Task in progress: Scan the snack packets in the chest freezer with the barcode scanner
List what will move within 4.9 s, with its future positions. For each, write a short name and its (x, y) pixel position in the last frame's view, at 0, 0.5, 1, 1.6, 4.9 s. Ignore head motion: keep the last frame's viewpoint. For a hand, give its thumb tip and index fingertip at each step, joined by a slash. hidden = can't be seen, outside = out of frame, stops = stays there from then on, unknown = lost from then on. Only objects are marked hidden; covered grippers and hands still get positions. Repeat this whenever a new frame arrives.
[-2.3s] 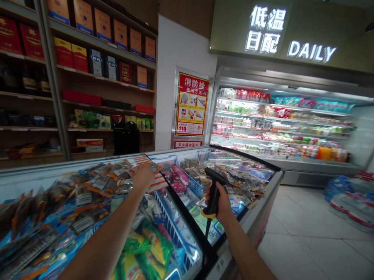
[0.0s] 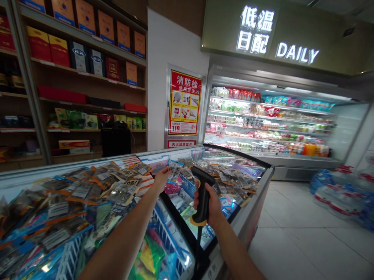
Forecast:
black and yellow barcode scanner: (202, 196) (205, 192) (205, 194) (193, 196) (210, 188)
clear snack packet with orange edge: (174, 166) (180, 167) (185, 167) hidden hidden
right hand: (205, 183)/(198, 187) (208, 182)/(202, 186) (208, 182)/(203, 187) (194, 182)/(190, 189) (213, 179)/(207, 182)

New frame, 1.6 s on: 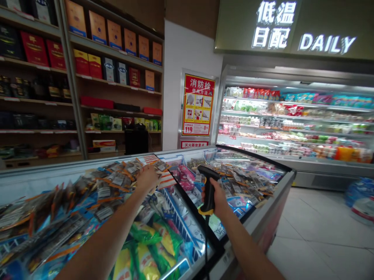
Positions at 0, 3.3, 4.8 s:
black and yellow barcode scanner: (209, 191) (224, 185) (204, 193)
right hand: (209, 178)/(205, 184) (227, 176)/(222, 180) (206, 179)/(201, 187)

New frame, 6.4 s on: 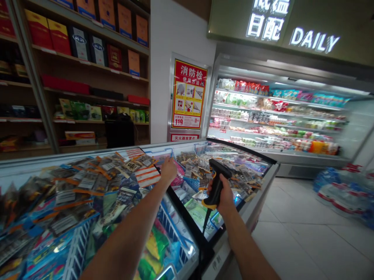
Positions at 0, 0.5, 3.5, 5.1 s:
black and yellow barcode scanner: (216, 184) (207, 187) (193, 189) (223, 183)
clear snack packet with orange edge: hidden hidden (153, 158) (211, 162)
left hand: (173, 164)/(174, 158) (164, 169)/(162, 172) (150, 154)/(153, 156) (207, 162)/(209, 155)
right hand: (219, 173)/(214, 178) (209, 175)/(203, 179) (194, 174)/(189, 182) (225, 174)/(222, 179)

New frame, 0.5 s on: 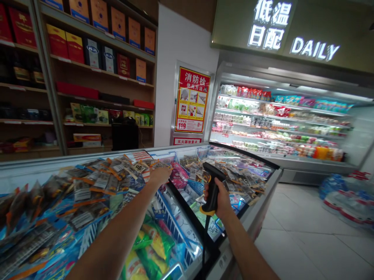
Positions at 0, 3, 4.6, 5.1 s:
black and yellow barcode scanner: (212, 189) (199, 190) (228, 186) (219, 188)
clear snack packet with orange edge: hidden (160, 160) (215, 165) hidden
left hand: (170, 171)/(168, 175) (157, 157)/(160, 158) (211, 165)/(213, 159) (154, 163)/(151, 154)
right hand: (214, 177)/(209, 182) (201, 176)/(195, 184) (230, 177)/(226, 182) (221, 178)/(219, 185)

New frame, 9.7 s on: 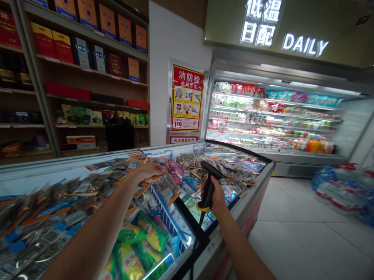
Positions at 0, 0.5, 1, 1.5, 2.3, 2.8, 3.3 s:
black and yellow barcode scanner: (208, 187) (206, 187) (207, 187) (212, 186) (203, 186) (199, 185) (200, 186)
clear snack packet with orange edge: hidden (184, 158) (186, 157) (194, 162) hidden hidden hidden
clear snack packet with orange edge: hidden hidden hidden hidden (158, 165) (165, 160) (173, 161)
left hand: (164, 173)/(161, 171) (178, 164)/(175, 162) (178, 164)/(175, 162) (193, 164)/(191, 163) (165, 175)/(164, 173) (160, 159)/(162, 157) (167, 161)/(170, 158)
right hand: (211, 176)/(206, 180) (209, 175)/(203, 180) (211, 174)/(205, 179) (215, 175)/(210, 179) (205, 172)/(200, 177) stops

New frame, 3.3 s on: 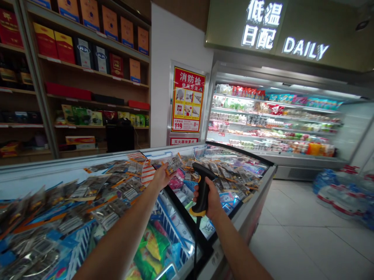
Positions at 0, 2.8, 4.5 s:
black and yellow barcode scanner: (202, 191) (209, 188) (203, 194)
left hand: (168, 164)/(171, 161) (162, 166)/(163, 166) (177, 171)/(173, 159)
right hand: (205, 177)/(199, 182) (213, 177)/(207, 182) (205, 179)/(200, 187)

